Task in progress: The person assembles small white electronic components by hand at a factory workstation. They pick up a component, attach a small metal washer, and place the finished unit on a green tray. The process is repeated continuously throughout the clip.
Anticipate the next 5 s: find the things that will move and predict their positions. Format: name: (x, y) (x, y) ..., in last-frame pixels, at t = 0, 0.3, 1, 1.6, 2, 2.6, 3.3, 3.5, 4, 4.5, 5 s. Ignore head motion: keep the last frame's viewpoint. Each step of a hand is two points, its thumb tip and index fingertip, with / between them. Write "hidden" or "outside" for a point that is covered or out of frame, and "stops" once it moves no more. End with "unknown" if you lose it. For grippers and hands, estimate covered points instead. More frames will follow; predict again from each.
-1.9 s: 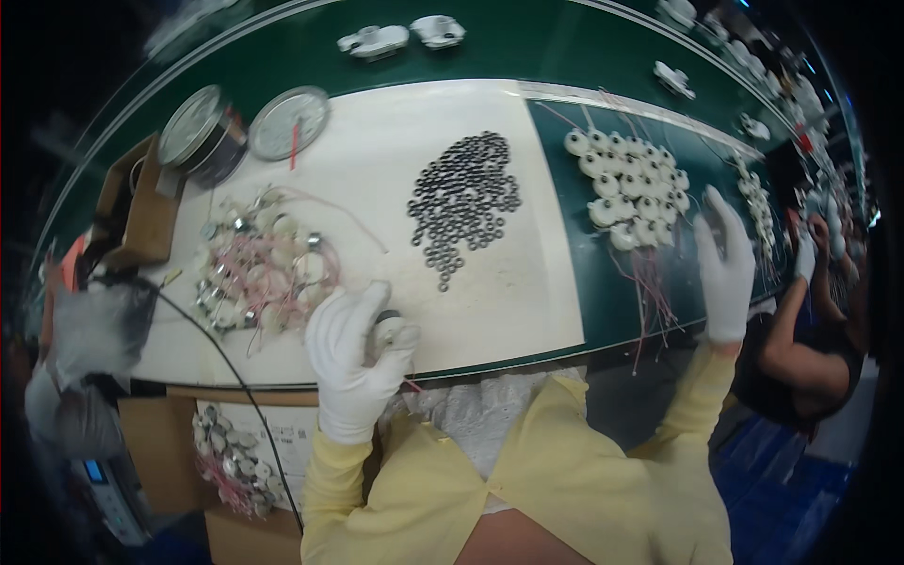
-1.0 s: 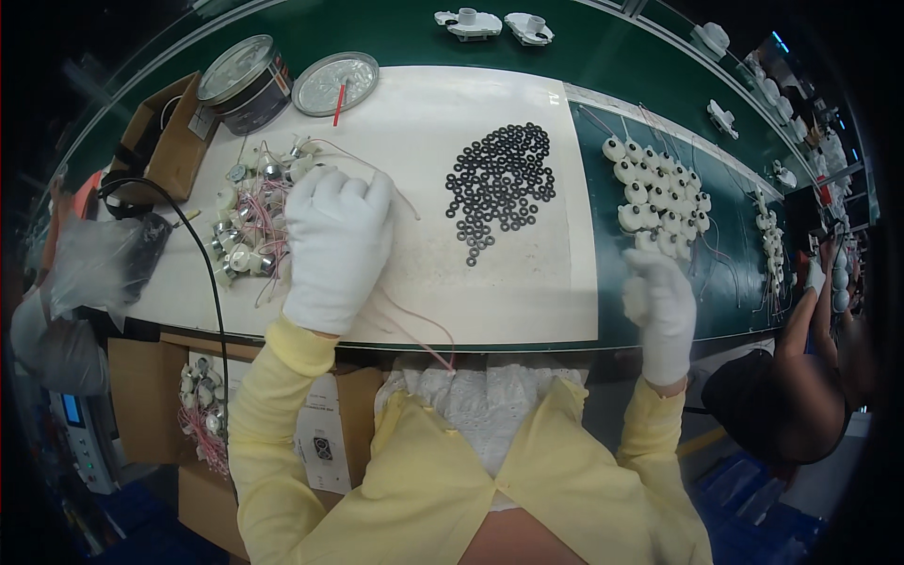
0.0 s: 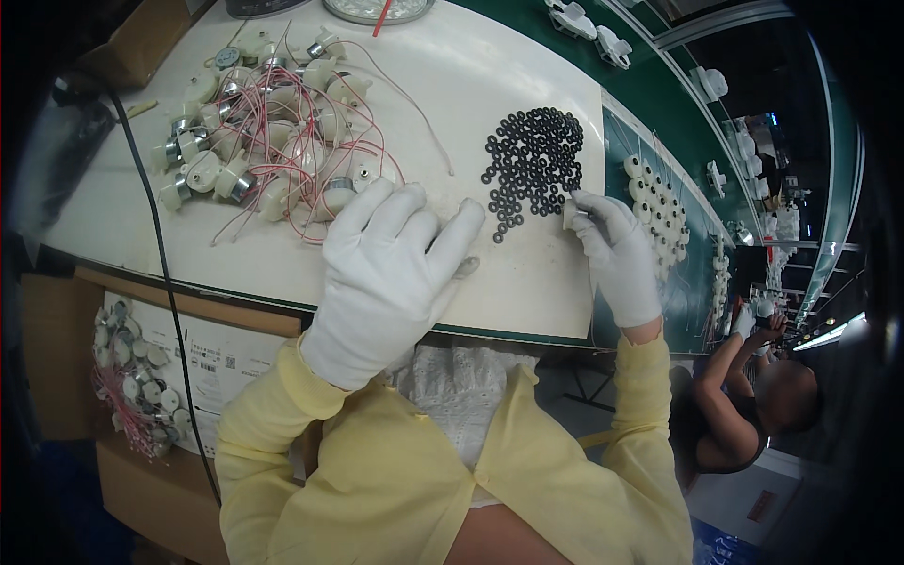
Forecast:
white geared motor with wires: (575, 215) (570, 219) (566, 257) (592, 288) (648, 293) (664, 265) (674, 267) stops
white geared motor with wires: hidden hidden hidden (434, 267) (438, 248) (434, 252) (589, 306) (558, 273) (560, 256) (571, 262) (541, 230)
small black washer: hidden hidden hidden (597, 282) (634, 272) (663, 263) hidden hidden hidden hidden hidden
left hand: (452, 266)/(471, 208) (453, 266)/(469, 208) (448, 266)/(468, 206) (437, 260)/(457, 202) (424, 254)/(454, 201) (419, 258)/(444, 204) (545, 315)/(583, 246) (398, 160)/(412, 130) (419, 224)/(429, 177) (428, 255)/(430, 206) (434, 258)/(432, 209)
right hand: (575, 221)/(573, 197) (568, 222)/(569, 203) (571, 257)/(567, 241) (606, 280)/(614, 260) (633, 289)/(650, 267) (653, 275)/(672, 256) (558, 339)/(592, 263) (552, 285)/(550, 248) (554, 260)/(568, 244) (574, 258)/(559, 234) (543, 243)/(538, 211)

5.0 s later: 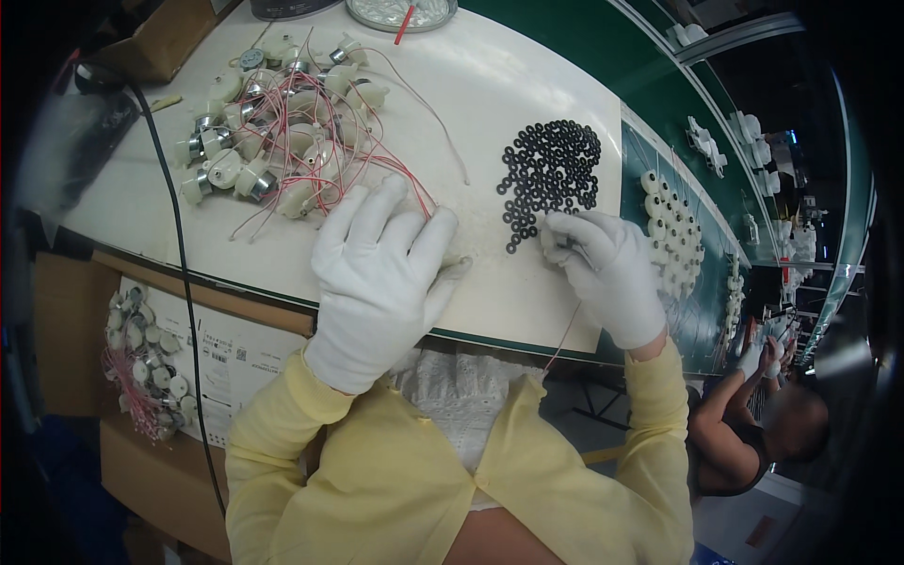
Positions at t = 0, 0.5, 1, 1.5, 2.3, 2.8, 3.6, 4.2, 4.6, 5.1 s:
white geared motor with wires: (554, 243) (553, 260) (549, 265) (586, 280) (679, 308) (669, 297) (685, 301) stops
white geared motor with wires: hidden hidden (442, 260) (435, 255) (391, 247) (386, 255) (466, 298) (565, 339) (557, 295) (708, 381)
small black washer: hidden hidden hidden (593, 271) (682, 307) (672, 293) (700, 301) hidden hidden hidden
left hand: (447, 265)/(446, 217) (445, 263)/(444, 216) (438, 258)/(445, 215) (433, 253)/(444, 214) (395, 244)/(387, 214) (371, 230)/(386, 207) (479, 290)/(449, 237) (571, 333)/(577, 246) (524, 304)/(537, 263) (392, 223)/(392, 193)
right hand: (556, 256)/(551, 223) (578, 264)/(556, 247) (554, 272)/(556, 259) (601, 290)/(602, 272) (662, 311)/(689, 289) (659, 306)/(663, 307) (635, 329)/(647, 311) (511, 349)/(570, 291) (595, 275)/(525, 254) (721, 369)/(694, 367)

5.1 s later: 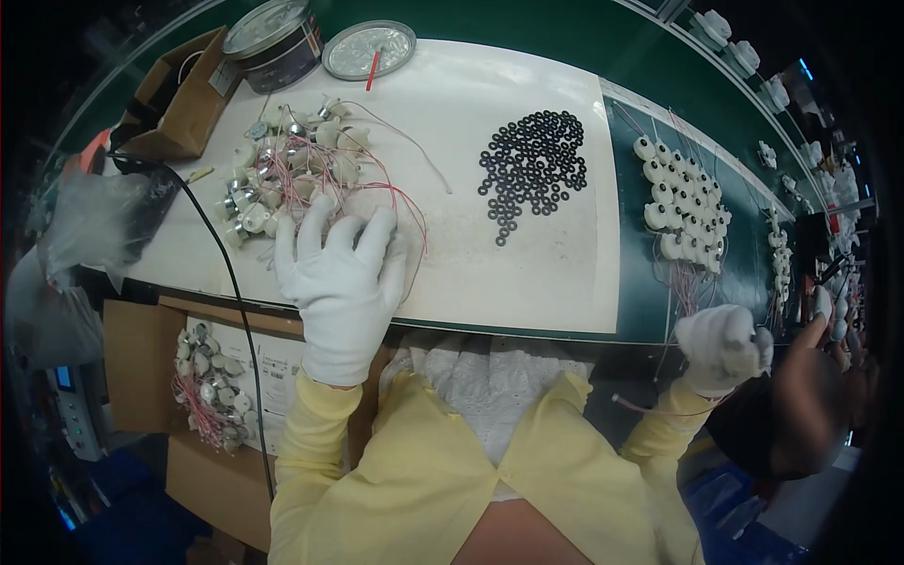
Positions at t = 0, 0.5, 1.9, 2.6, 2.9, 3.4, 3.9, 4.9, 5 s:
white geared motor with wires: (737, 343) (580, 256) (555, 242) (537, 241) (552, 258) (550, 260) (604, 277) (739, 218) (733, 206)
white geared motor with wires: (370, 236) hidden (439, 287) (440, 287) (441, 287) (432, 282) (419, 276) (271, 236) (246, 248)
small black washer: hidden hidden hidden hidden hidden hidden (614, 271) (694, 207) (699, 203)
left hand: (393, 239)/(386, 214) (439, 264)/(433, 241) (447, 274)/(434, 255) (446, 273)/(434, 255) (446, 276)/(435, 256) (441, 271)/(435, 250) (432, 266)/(427, 251) (287, 255)/(278, 211) (249, 252)/(241, 210)
right hand: (751, 327)/(718, 330) (577, 242)/(570, 239) (558, 252)/(550, 221) (553, 248)/(540, 226) (566, 263)/(561, 255) (547, 267)/(559, 255) (612, 321)/(624, 303) (729, 228)/(734, 200) (723, 214)/(725, 189)

